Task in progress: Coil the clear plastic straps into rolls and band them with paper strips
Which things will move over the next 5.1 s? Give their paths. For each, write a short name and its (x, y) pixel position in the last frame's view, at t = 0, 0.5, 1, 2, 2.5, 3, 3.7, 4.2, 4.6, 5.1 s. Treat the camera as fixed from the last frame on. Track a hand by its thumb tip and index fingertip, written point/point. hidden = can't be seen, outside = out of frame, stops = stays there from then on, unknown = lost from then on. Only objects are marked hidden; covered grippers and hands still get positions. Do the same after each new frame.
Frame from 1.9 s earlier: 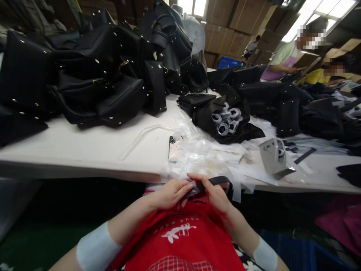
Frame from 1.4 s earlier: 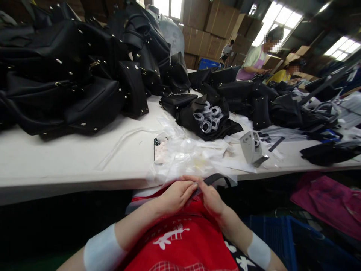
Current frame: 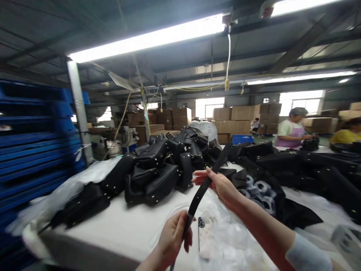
black strap in clear plastic sleeve: (193, 209) (155, 198) (153, 203) outside outside outside outside outside outside outside
left hand: (185, 212)/(192, 223) (154, 184)/(163, 193) (154, 170)/(162, 177) outside outside outside outside outside outside outside
right hand: (209, 165)/(195, 174) (166, 148)/(157, 157) (153, 157)/(145, 165) (145, 243)/(135, 244) (121, 256)/(121, 259) outside outside outside outside outside

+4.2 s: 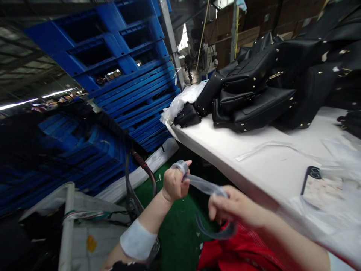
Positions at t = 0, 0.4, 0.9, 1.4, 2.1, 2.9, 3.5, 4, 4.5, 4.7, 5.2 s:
black strap in clear plastic sleeve: (197, 183) (206, 181) (221, 170) (198, 165) (221, 163) (191, 151) (206, 181) (225, 176) (235, 171) (236, 175) (234, 178)
left hand: (193, 176)/(193, 171) (202, 162)/(215, 184) (210, 171)/(209, 192) (193, 148)/(207, 171) (223, 167)/(219, 176) (179, 139)/(194, 139) (203, 159)/(208, 192) (211, 156)/(223, 173) (232, 172)/(233, 179) (234, 177)/(236, 176) (234, 179)/(234, 175)
right hand: (209, 199)/(207, 220) (205, 193)/(198, 189) (228, 173)/(226, 168) (215, 180)/(214, 173) (236, 163)/(232, 175) (198, 197)/(196, 203) (221, 176)/(225, 185) (233, 180)/(223, 172) (245, 173)/(235, 175) (242, 180)/(234, 173) (236, 188)/(231, 177)

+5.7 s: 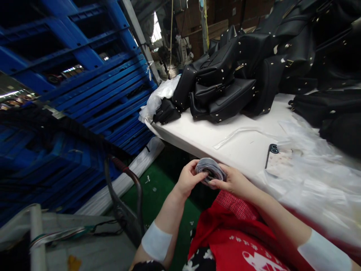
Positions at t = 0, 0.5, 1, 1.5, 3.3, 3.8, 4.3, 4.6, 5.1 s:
black strap in clear plastic sleeve: (210, 172) (213, 173) (212, 173) (210, 176) hidden hidden (285, 231) (277, 230) (270, 226)
white paper strip: hidden hidden hidden hidden outside outside outside (349, 255) (298, 232)
left hand: (210, 174)/(206, 163) (212, 173)/(213, 167) (209, 171)/(211, 168) (211, 167)/(211, 165) unknown
right hand: (210, 184)/(208, 171) (214, 183)/(211, 172) (212, 179)/(210, 172) (210, 180)/(213, 178) outside unknown

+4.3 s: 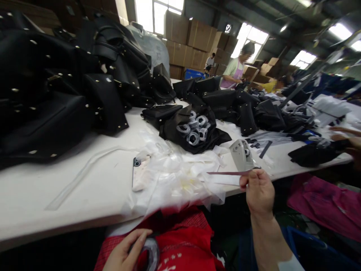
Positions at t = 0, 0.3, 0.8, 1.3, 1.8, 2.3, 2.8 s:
black strap in clear plastic sleeve: (149, 254) (143, 264) (138, 267) (141, 262) (140, 264) (142, 270) (135, 261)
white paper strip: (225, 179) (166, 247) (142, 262) (148, 267) (144, 252) (145, 245) (144, 242)
left hand: (147, 232)/(151, 232) (139, 235)/(148, 236) (135, 237)/(145, 237) (137, 235)/(147, 234) (137, 236)/(147, 235) (138, 258)/(142, 261) (140, 250)/(141, 260)
right hand: (252, 170)/(247, 176) (179, 227)/(183, 231) outside outside (147, 252)/(149, 254) (142, 230)/(149, 247) (134, 234)/(138, 246)

